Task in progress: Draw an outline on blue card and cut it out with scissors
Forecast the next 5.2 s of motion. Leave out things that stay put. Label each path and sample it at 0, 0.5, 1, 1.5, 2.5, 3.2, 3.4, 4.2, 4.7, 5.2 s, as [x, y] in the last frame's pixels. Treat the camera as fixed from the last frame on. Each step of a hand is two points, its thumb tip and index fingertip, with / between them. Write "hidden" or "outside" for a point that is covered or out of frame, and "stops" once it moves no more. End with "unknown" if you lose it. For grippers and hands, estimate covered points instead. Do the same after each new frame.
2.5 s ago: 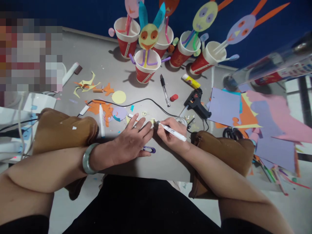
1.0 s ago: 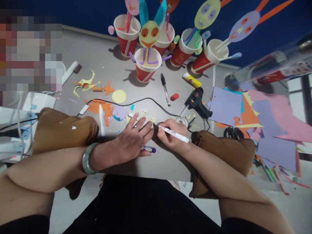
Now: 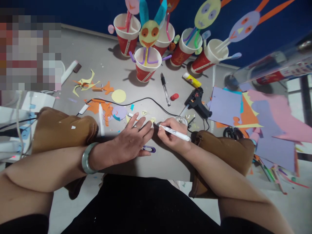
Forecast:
white marker pen: [174, 133] [175, 130] [171, 130] [172, 130] [174, 131] [176, 130] [175, 130] [175, 131] [190, 124] [219, 117]
left hand: [151, 152]/[154, 127] [150, 153]/[154, 128] [150, 152]/[154, 127] [150, 152]/[154, 127] [151, 152]/[153, 128] [150, 151]/[153, 128] [150, 151]/[153, 128] [152, 148]/[150, 131] [144, 132]/[139, 130] [97, 104]/[92, 98]
right hand: [159, 127]/[161, 129] [160, 125]/[163, 124] [158, 125]/[159, 125] [158, 126]/[160, 126] [159, 126]/[162, 126] [161, 124]/[164, 126] [161, 125]/[164, 127] [162, 123]/[161, 120] [176, 120]/[177, 122] [205, 109]/[204, 114]

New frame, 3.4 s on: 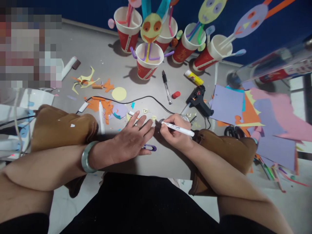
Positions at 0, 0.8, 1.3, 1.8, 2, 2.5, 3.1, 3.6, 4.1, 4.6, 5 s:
white marker pen: [176, 129] [177, 127] [191, 119] [221, 113] [228, 91] [197, 95] [195, 103] [194, 104] [166, 115] [163, 122] [168, 129]
left hand: [150, 150]/[154, 127] [153, 147]/[151, 130] [145, 130]/[140, 128] [97, 101]/[92, 96] [90, 107]/[90, 101] [82, 99]/[84, 87] [151, 127]/[156, 103] [168, 132]/[165, 106] [159, 120]/[156, 122] [154, 129]/[152, 124] unknown
right hand: [162, 123]/[165, 125] [163, 122]/[163, 119] [178, 118]/[179, 120] [208, 107]/[207, 112] [219, 81]/[219, 95] [191, 89]/[193, 98] [219, 109]/[196, 109] [208, 125]/[188, 112] [198, 139]/[174, 129] [191, 151]/[174, 139] [184, 148]/[170, 142]

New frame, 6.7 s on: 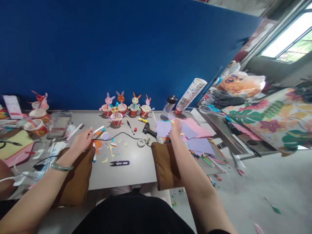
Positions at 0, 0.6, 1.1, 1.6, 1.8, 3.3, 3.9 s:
white marker pen: [97, 130] [94, 136] stops
small yellow paper cutout: [126, 144] [126, 144] [126, 144] hidden hidden [128, 136] [121, 136]
small yellow paper cutout: [120, 141] [120, 141] [120, 141] hidden hidden [118, 135] [119, 136]
left hand: [92, 133]/[93, 133] [98, 140]/[101, 135] [114, 141]/[116, 138] [118, 140]/[119, 139] [118, 140]/[120, 138] [120, 136]/[121, 135] [123, 137]/[120, 140]
right hand: [168, 112]/[161, 115] [155, 124]/[158, 119] [130, 143]/[128, 142] [127, 142]/[125, 142] [126, 143]/[125, 142] [128, 138]/[126, 135] [120, 137]/[121, 138]

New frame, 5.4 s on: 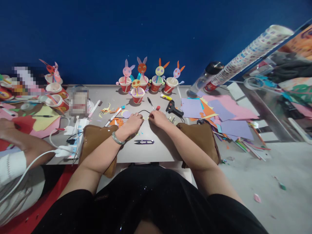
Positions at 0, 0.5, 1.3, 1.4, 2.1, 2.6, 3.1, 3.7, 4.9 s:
left hand: [141, 122]/[142, 125] [142, 119]/[145, 118] [146, 118]/[144, 120] [145, 118]/[144, 120] [145, 116]/[146, 116] [145, 118]/[145, 120] [150, 130]/[150, 127] [153, 135]/[150, 127] [143, 123]/[148, 123]
right hand: [150, 118]/[149, 118] [148, 115]/[148, 115] [149, 121]/[147, 119] [150, 120]/[149, 117] [147, 115]/[148, 118] [147, 118]/[148, 119] [149, 118]/[149, 118] [149, 118]/[149, 116] [163, 106]/[163, 104]

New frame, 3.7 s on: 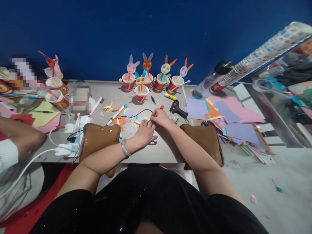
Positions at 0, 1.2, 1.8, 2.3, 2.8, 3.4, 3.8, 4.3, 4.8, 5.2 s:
yellow glue stick: [171, 97] [171, 97] [169, 94] [149, 113] [150, 113] [149, 114] [149, 115] [154, 116] [155, 114] [162, 112]
left hand: [156, 136]/[153, 127] [147, 123]/[151, 123] [156, 131]/[157, 131] [153, 112]/[152, 113] [149, 108]/[150, 110] [151, 111]/[151, 113] [153, 113]/[151, 113] [156, 117]/[154, 114] [153, 114]/[152, 112] [156, 136]/[154, 127]
right hand: [152, 118]/[152, 116] [167, 106]/[168, 104] [168, 96]/[171, 95] [148, 118]/[149, 117] [151, 120]/[153, 118] [154, 118]/[150, 122] [189, 106]/[181, 107] [178, 119]/[178, 113] [156, 115]/[153, 116] [159, 114]/[159, 111]

